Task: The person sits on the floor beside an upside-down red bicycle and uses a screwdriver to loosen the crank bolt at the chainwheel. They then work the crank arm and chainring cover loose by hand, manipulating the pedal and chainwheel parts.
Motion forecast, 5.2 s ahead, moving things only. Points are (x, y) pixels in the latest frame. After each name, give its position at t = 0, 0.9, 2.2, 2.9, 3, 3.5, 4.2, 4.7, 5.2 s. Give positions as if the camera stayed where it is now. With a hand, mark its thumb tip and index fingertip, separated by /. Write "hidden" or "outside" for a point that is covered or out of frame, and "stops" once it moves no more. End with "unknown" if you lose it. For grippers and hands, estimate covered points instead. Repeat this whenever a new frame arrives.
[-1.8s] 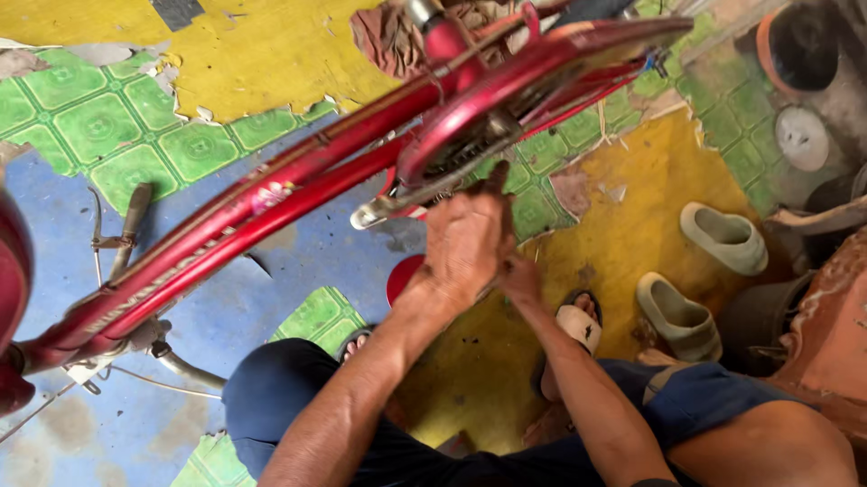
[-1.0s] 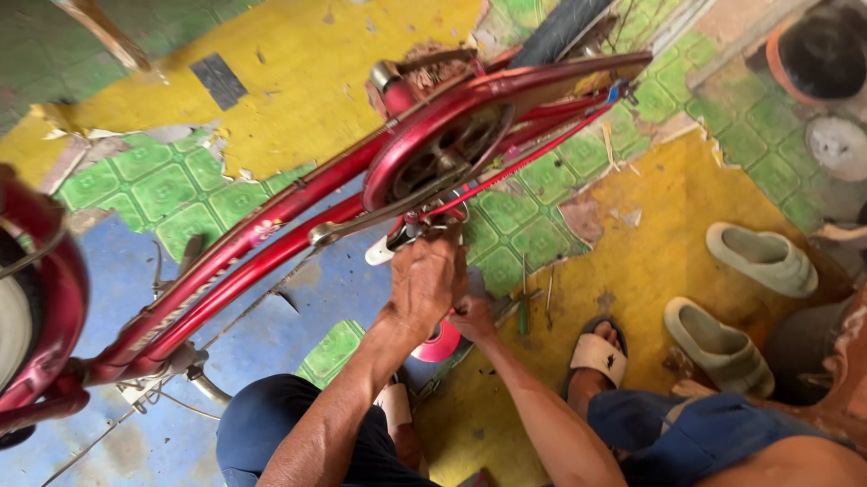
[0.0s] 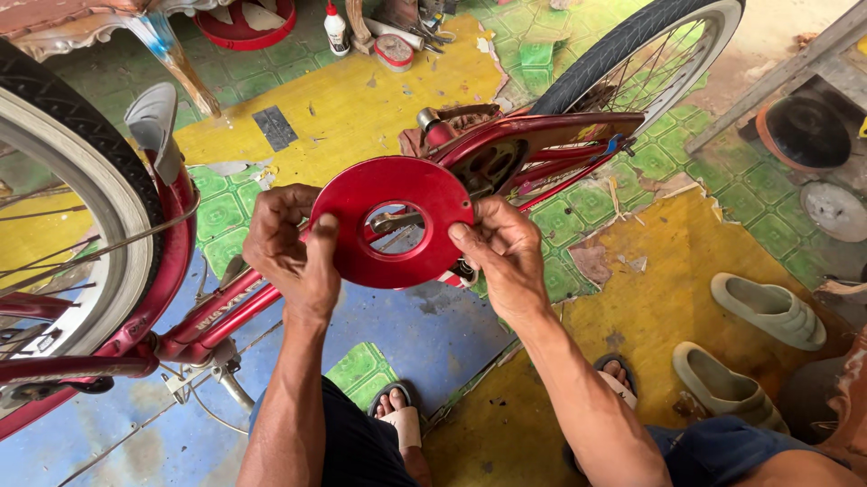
round red chainring cover: (393, 222) (454, 208) (444, 208) (467, 193) (466, 193) (465, 192) (469, 189) (472, 184) (481, 181)
left hand: (323, 215)/(312, 202) (369, 216)/(371, 203) (364, 226)/(349, 220) (392, 223)/(382, 223) (394, 223)/(385, 225) (396, 223)/(388, 221) (392, 222)/(394, 221) (405, 228)/(404, 228) (430, 244)/(432, 235)
right hand: (454, 228)/(462, 221) (498, 215)/(503, 210) (469, 220)/(471, 214) (506, 190)/(504, 189) (507, 189)/(506, 187) (509, 186)/(505, 185) (514, 184)/(512, 182) (519, 168)/(522, 154) (508, 138)/(502, 130)

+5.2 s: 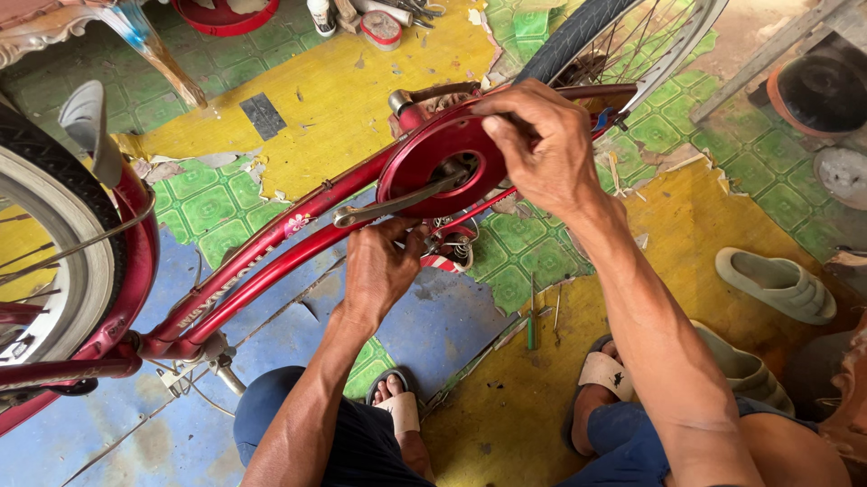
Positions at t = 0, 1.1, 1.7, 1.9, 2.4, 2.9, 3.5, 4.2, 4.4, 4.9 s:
round red chainring cover: (448, 166) (447, 179) (397, 189) (375, 192) (386, 191) (377, 188) (359, 188) stops
left hand: (418, 231)/(420, 221) (398, 211)/(396, 222) (348, 225)/(345, 226) (325, 227)/(318, 226) (328, 230)/(327, 222) (320, 230)/(322, 226) (292, 228)/(292, 233) stops
right hand: (490, 117)/(483, 109) (496, 169)/(492, 169) (448, 190)/(454, 180) (432, 191)/(438, 185) (440, 195)/(442, 191) (436, 190)/(439, 185) (418, 192)/(423, 192) (425, 180)/(429, 184) stops

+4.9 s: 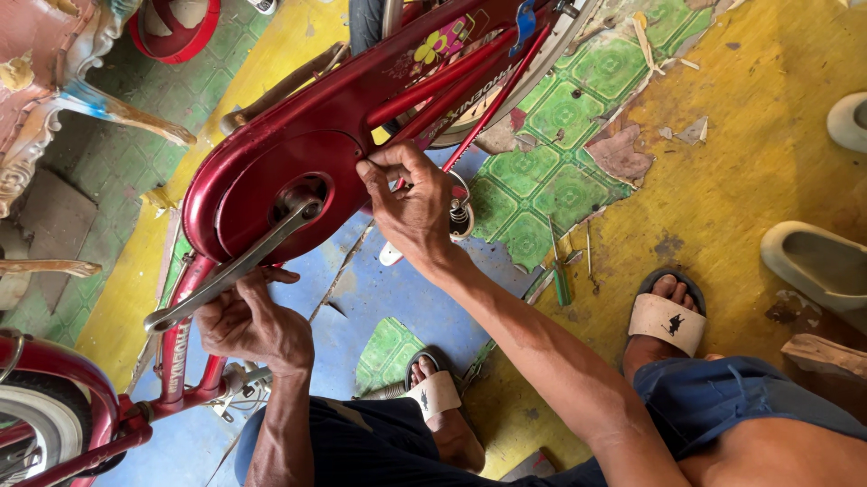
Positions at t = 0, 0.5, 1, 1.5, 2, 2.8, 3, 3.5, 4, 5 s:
round red chainring cover: (293, 196) (325, 183) (326, 179) (331, 174) (340, 165) (343, 163) (345, 165) (334, 169) (324, 168) (463, 99)
left hand: (236, 268)/(242, 271) (270, 263)/(271, 261) (273, 253)/(271, 255) (273, 252)/(276, 247) (286, 239)/(251, 240) (292, 230)/(265, 220) (307, 233)/(263, 213) (322, 236)/(265, 210) (305, 238)/(264, 209) (367, 184)/(339, 142)
right hand: (361, 165)/(371, 163) (386, 155)/(394, 155) (387, 153)/(398, 154) (357, 224)/(393, 150) (358, 217)/(400, 141) (364, 214)/(405, 137) (364, 216)/(405, 139) (361, 213)/(396, 141) (367, 199)/(394, 141) (455, 148)/(500, 70)

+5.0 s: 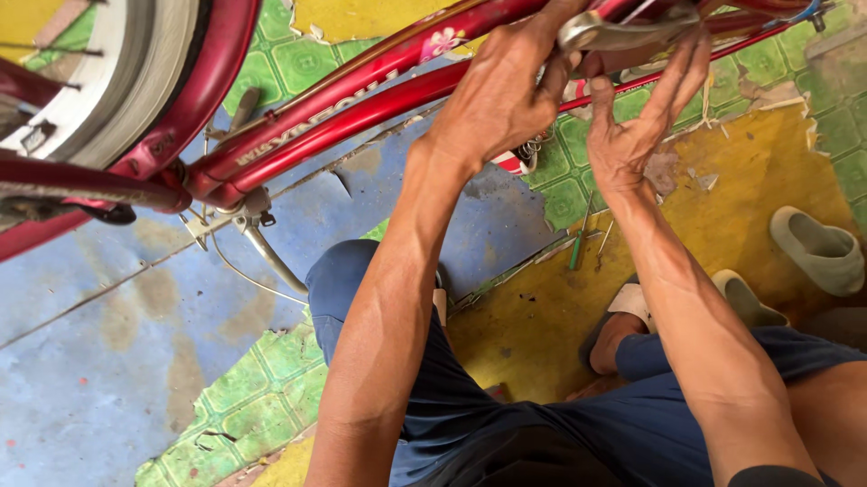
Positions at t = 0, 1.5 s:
round red chainring cover: (637, 41) outside
left hand: (560, 56)/outside (551, 73)/outside
right hand: (591, 82)/(690, 37) (695, 4)/outside

